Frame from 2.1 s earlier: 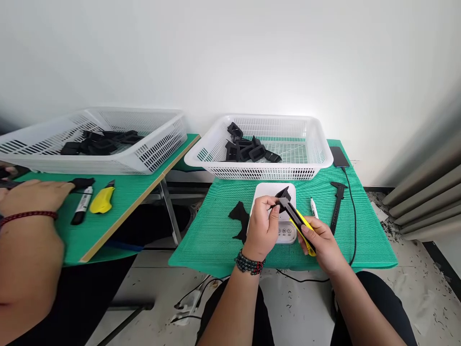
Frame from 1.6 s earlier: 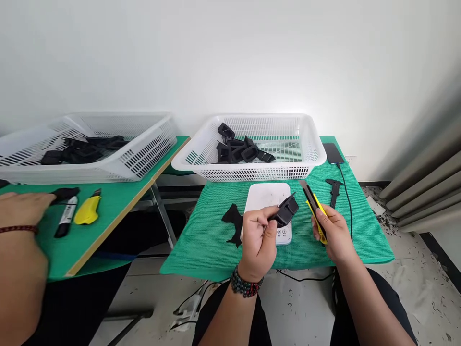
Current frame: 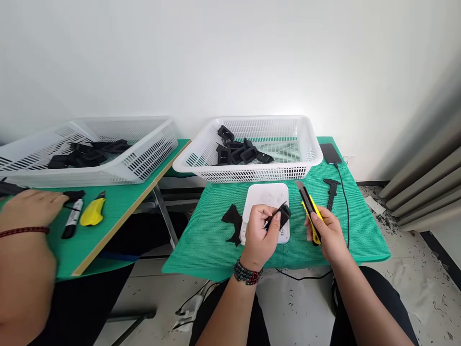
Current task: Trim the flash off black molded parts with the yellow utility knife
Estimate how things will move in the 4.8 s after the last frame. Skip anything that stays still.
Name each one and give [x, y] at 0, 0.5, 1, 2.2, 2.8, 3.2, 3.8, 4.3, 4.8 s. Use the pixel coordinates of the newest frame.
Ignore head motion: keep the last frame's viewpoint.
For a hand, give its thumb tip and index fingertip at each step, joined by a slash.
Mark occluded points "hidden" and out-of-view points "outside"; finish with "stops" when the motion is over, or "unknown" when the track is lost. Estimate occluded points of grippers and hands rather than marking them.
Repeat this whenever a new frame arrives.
black molded plastic part: [282, 215] [307, 220] [282, 202] [290, 213] [277, 206] [290, 212] [302, 220] [287, 202] [298, 211]
yellow and black utility knife: [310, 211] [319, 207] [305, 215] [306, 213] [299, 217] [310, 209] [314, 207] [309, 213] [315, 204]
left hand: [277, 214]/[271, 217] [308, 233]/[305, 215] [283, 213]/[286, 209] [291, 224]/[298, 223] [279, 213]/[284, 213] [289, 220]/[293, 221] [316, 245]/[307, 218] [283, 215]/[289, 212] [290, 225]/[297, 224]
right hand: [310, 212]/[306, 214] [316, 209]/[313, 208] [307, 217]/[301, 216] [302, 220]/[300, 213] [302, 221]/[297, 222] [309, 214]/[308, 215] [310, 213]/[309, 211] [312, 215]/[305, 215] [313, 208]/[312, 218]

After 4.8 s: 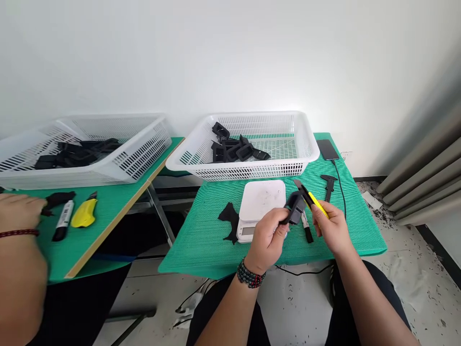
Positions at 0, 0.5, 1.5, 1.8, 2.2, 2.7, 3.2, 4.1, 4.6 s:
black molded plastic part: [295, 208] [295, 218] [272, 202] [276, 203] [291, 214] [298, 216] [300, 217] [282, 198] [298, 218]
yellow and black utility knife: [312, 201] [306, 206] [296, 217] [302, 211] [305, 207] [310, 204] [311, 204] [300, 218] [314, 204]
left hand: [287, 222]/[294, 221] [304, 230]/[299, 224] [277, 208]/[281, 205] [281, 211]/[285, 209] [295, 221]/[293, 225] [315, 239]/[305, 212] [312, 237]/[309, 220] [283, 213]/[287, 210] [307, 235]/[303, 230]
right hand: [309, 205]/[309, 215] [304, 216]/[302, 208] [297, 226]/[292, 221] [303, 216]/[299, 214] [299, 223]/[302, 210] [303, 214]/[306, 209] [308, 211]/[308, 208] [302, 220]/[298, 223] [313, 207]/[310, 212]

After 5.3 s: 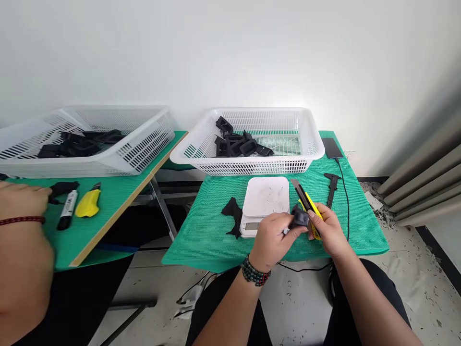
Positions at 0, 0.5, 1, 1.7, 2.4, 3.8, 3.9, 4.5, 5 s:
black molded plastic part: [300, 216] [280, 203] [298, 213] [302, 207] [311, 218] [294, 214] [292, 211] [294, 212] [287, 204]
yellow and black utility knife: [308, 205] [301, 214] [305, 206] [312, 207] [322, 196] [314, 200] [313, 201] [308, 203] [301, 214]
left hand: [306, 225]/[299, 230] [283, 209]/[283, 218] [298, 218]/[300, 220] [303, 221]/[303, 220] [308, 233]/[312, 231] [296, 220]/[291, 229] [296, 219]/[291, 228] [289, 220]/[296, 218] [285, 207]/[292, 205]
right hand: [307, 211]/[306, 214] [305, 217]/[305, 225] [299, 222]/[302, 213] [310, 212]/[306, 213] [321, 198]/[323, 212] [314, 203]/[319, 219] [314, 205]/[317, 218] [301, 217]/[304, 213] [304, 219]/[303, 226]

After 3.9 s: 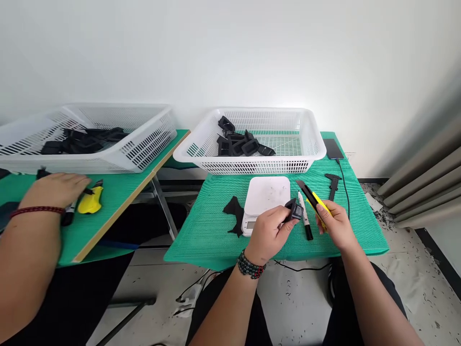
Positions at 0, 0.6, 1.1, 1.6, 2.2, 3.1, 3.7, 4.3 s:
black molded plastic part: [294, 210] [296, 211] [288, 203] [291, 204] [306, 210] [289, 205] [289, 206] [298, 210]
yellow and black utility knife: [314, 201] [309, 202] [303, 214] [303, 214] [316, 202] [308, 205] [309, 203] [312, 202]
left hand: [297, 218]/[292, 227] [291, 218]/[297, 217] [287, 206]/[293, 204] [289, 209]/[297, 202] [305, 225]/[312, 220] [285, 202]/[289, 208] [284, 208]/[289, 210] [293, 211]/[298, 218]
right hand: [316, 204]/[318, 218] [302, 216]/[305, 212] [305, 218]/[304, 225] [308, 215]/[312, 232] [318, 207]/[311, 211] [306, 215]/[305, 216] [309, 209]/[312, 221] [301, 219]/[305, 215]

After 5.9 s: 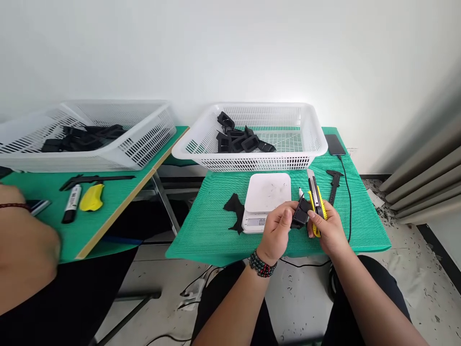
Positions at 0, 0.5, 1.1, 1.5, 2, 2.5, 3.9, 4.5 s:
black molded plastic part: [302, 211] [294, 206] [293, 210] [294, 204] [294, 201] [289, 200] [286, 204] [295, 209]
yellow and black utility knife: [316, 199] [314, 201] [310, 201] [309, 202] [316, 201] [307, 206] [306, 206] [309, 203]
left hand: [291, 209]/[302, 220] [294, 203]/[285, 204] [287, 210]/[283, 209] [289, 210]/[286, 210] [288, 201]/[279, 205] [285, 204]/[278, 209] [285, 202]/[284, 202] [284, 206]/[287, 195]
right hand: [307, 210]/[310, 207] [305, 212]/[306, 206] [309, 206]/[311, 216] [305, 212]/[304, 210] [309, 210]/[309, 202] [309, 209]/[305, 214] [307, 210]/[306, 218] [300, 218]/[301, 208]

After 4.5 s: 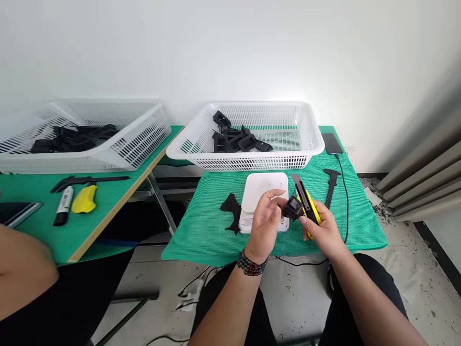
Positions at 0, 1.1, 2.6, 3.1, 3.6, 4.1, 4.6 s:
black molded plastic part: [292, 209] [308, 203] [285, 205] [274, 214] [268, 212] stops
yellow and black utility knife: [306, 203] [311, 201] [308, 205] [300, 215] [297, 221] [300, 224] [305, 226]
left hand: [282, 205]/[284, 194] [296, 214]/[293, 200] [282, 195]/[281, 186] [270, 189]/[280, 189] [266, 188]/[275, 192] [268, 188]/[277, 192] [270, 186]/[278, 192]
right hand: [298, 218]/[299, 208] [314, 208]/[308, 207] [301, 219]/[303, 207] [305, 225]/[295, 206] [303, 230]/[293, 215] [306, 234]/[296, 220] [312, 232]/[302, 219]

